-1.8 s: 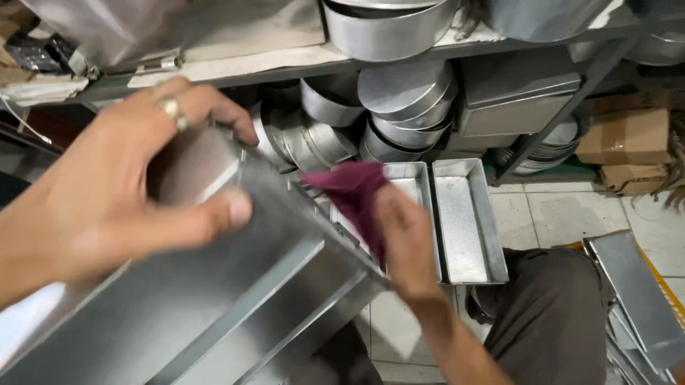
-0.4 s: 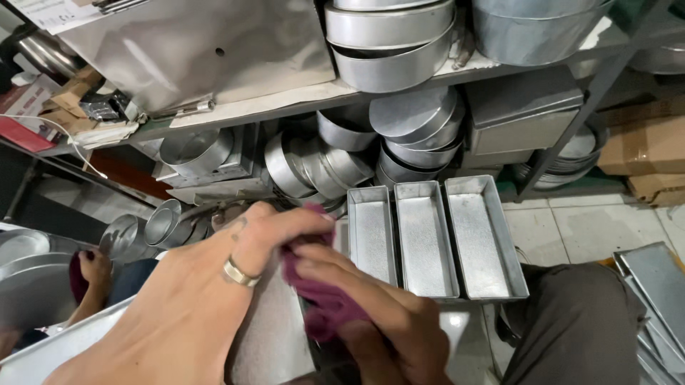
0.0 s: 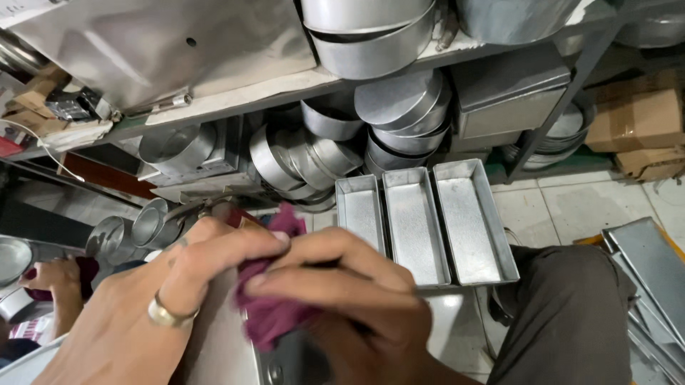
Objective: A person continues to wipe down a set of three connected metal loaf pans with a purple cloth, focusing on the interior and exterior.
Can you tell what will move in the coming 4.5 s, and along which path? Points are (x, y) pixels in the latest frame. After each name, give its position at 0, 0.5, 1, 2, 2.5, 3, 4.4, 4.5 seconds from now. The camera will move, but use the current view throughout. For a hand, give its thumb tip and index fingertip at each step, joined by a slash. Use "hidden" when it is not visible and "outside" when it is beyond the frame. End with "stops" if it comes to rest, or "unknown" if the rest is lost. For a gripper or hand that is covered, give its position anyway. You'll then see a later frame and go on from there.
set of three connected metal loaf pans: (230, 348) (268, 326) (261, 345) (267, 335) (234, 297) (280, 250) (360, 328) (369, 329)
purple cloth: (270, 289) (338, 277) (339, 282) (362, 253) (391, 243) (426, 230) (425, 272) (411, 287)
left hand: (247, 328)/(270, 238) outside/(251, 273) (207, 310)/(190, 303) (258, 265)/(268, 271) (345, 278)/(325, 179) outside (310, 323)/(312, 296) (314, 324)/(315, 293)
right hand: (282, 297)/(257, 291) (336, 300)/(329, 285) (359, 308)/(342, 297) (383, 298)/(373, 283) (367, 335)/(393, 239) (386, 263)/(403, 217) (421, 309)/(424, 237) (406, 311)/(407, 269)

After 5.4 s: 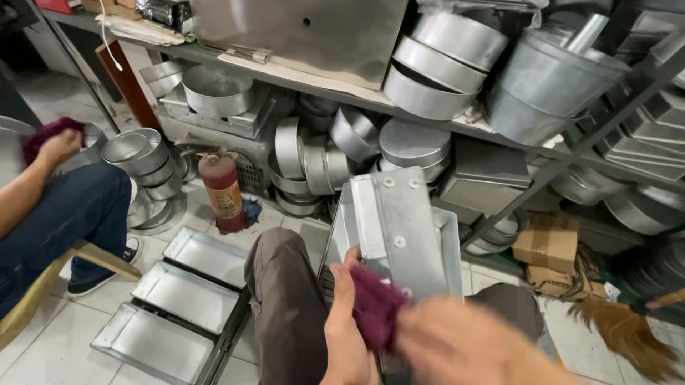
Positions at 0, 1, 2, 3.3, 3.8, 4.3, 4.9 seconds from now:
set of three connected metal loaf pans: (401, 267) (398, 297) (406, 292) (381, 225) (388, 253) (384, 272) (366, 272)
purple cloth: (375, 305) (395, 205) (397, 232) (419, 317) (433, 275) (434, 222) (449, 269)
left hand: (332, 275)/(364, 250) (395, 316)/(375, 274) (350, 259)/(362, 246) (367, 216)/(313, 208) (369, 232)/(356, 200) (354, 265)/(345, 230) (298, 274)/(294, 257)
right hand: (410, 357)/(407, 334) (414, 242)/(404, 232) (440, 273)/(411, 262) (435, 363)/(416, 348) (484, 314)/(454, 300) (465, 273)/(446, 265) (460, 306)/(454, 282)

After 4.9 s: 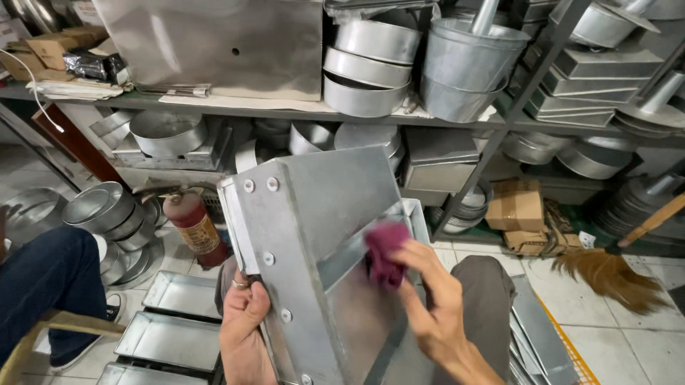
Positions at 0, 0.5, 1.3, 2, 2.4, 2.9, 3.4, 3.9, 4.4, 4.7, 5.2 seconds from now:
set of three connected metal loaf pans: (326, 273) (339, 291) (332, 293) (341, 286) (359, 274) (369, 218) (335, 204) (289, 174) (328, 165) (338, 166) (354, 167)
purple cloth: (386, 252) (402, 252) (426, 273) (453, 260) (429, 201) (478, 198) (408, 227) (364, 258) (411, 235) (402, 216) (336, 243)
left hand: (259, 290)/(254, 275) (285, 312)/(280, 279) (245, 319)/(245, 309) (262, 294)/(266, 268) (280, 257)/(293, 249) (211, 169)/(270, 160) (309, 240)/(249, 132) (282, 162)/(268, 56) (328, 139)/(332, 82) (335, 146)/(334, 99) (351, 146)/(354, 105)
right hand: (401, 285)/(393, 264) (404, 301)/(353, 280) (417, 351)/(394, 283) (470, 288)/(474, 267) (405, 277)/(425, 188) (439, 217)/(504, 161) (389, 228)/(442, 203) (373, 248)/(385, 239) (419, 231)/(416, 222) (403, 223)/(399, 213) (336, 251)/(339, 242)

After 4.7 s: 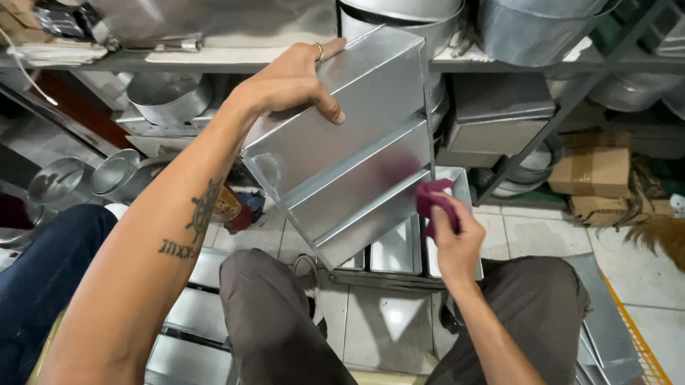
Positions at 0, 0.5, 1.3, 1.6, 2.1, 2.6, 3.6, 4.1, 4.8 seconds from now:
set of three connected metal loaf pans: (348, 150) (371, 148) (363, 147) (374, 145) (373, 150) (364, 147) (382, 156) (396, 169) (348, 244)
purple cloth: (436, 205) (352, 234) (385, 215) (340, 247) (390, 224) (386, 179) (399, 188) (493, 199) (496, 263)
left hand: (340, 126)/(341, 50) (364, 122)/(372, 55) (356, 124)/(361, 55) (374, 132)/(380, 59) (369, 131)/(376, 61) (369, 133)/(371, 72) (395, 157)/(392, 72) (421, 193)/(418, 86) (260, 277)/(351, 222)
right hand: (436, 215)/(431, 202) (351, 245)/(357, 232) (372, 236)/(388, 208) (326, 263)/(350, 239) (414, 239)/(392, 208) (396, 212)/(386, 173) (389, 203)/(389, 196) (509, 207)/(493, 183) (471, 287)/(486, 283)

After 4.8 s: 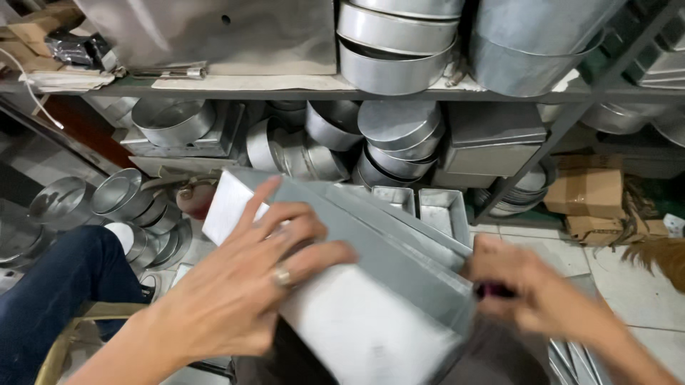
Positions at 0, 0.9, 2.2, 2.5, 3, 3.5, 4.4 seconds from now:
set of three connected metal loaf pans: (348, 273) (422, 260) (406, 241) (397, 240) (402, 238) (416, 245) (417, 245)
purple cloth: (492, 290) (468, 315) (332, 280) (348, 338) (344, 310) (363, 326) (357, 291)
left hand: (263, 308)/(350, 255) (325, 259)/(316, 228) (316, 244)/(315, 223) (311, 241)/(307, 217) (316, 238)/(310, 214) (324, 241)/(320, 218) (325, 238)/(319, 215)
right hand: (468, 314)/(483, 310) (457, 329)/(430, 298) (340, 291)/(334, 288) (356, 330)/(357, 339) (360, 337)/(356, 328) (368, 322)/(361, 322) (392, 323)/(353, 296)

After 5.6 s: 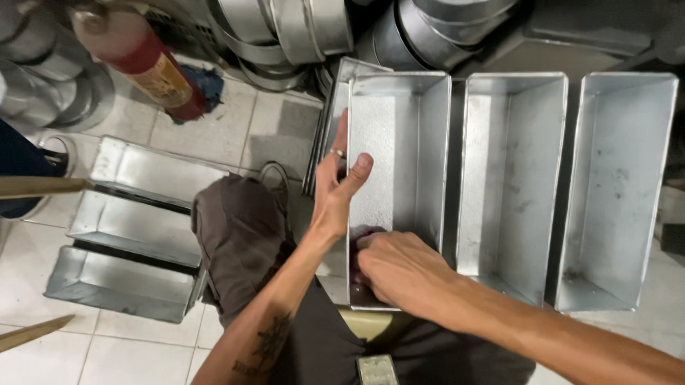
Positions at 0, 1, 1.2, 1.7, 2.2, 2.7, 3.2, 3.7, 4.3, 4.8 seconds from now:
set of three connected metal loaf pans: (508, 192) (536, 202) (530, 203) (520, 202) (531, 205) (519, 206) (509, 210) (519, 209) stops
purple cloth: (362, 262) (382, 270) (378, 261) (531, 213) (467, 178) (471, 249) (470, 237) (462, 255) (508, 114) (483, 107)
left hand: (368, 155)/(346, 109) (390, 173)/(366, 116) (385, 170)/(362, 114) (378, 172)/(356, 116) (408, 170)/(401, 172) (389, 181)/(380, 136) (379, 182)/(376, 145) (391, 178)/(389, 141) (394, 177)/(383, 127) (393, 180)/(374, 122)
right hand: (381, 282)/(388, 287) (405, 274)/(407, 276) (399, 286)/(380, 275) (572, 241)/(515, 235) (476, 226)/(460, 210) (488, 302)/(489, 303) (486, 268)/(467, 237) (487, 309)/(485, 305) (484, 190)/(481, 139) (483, 172)/(464, 148)

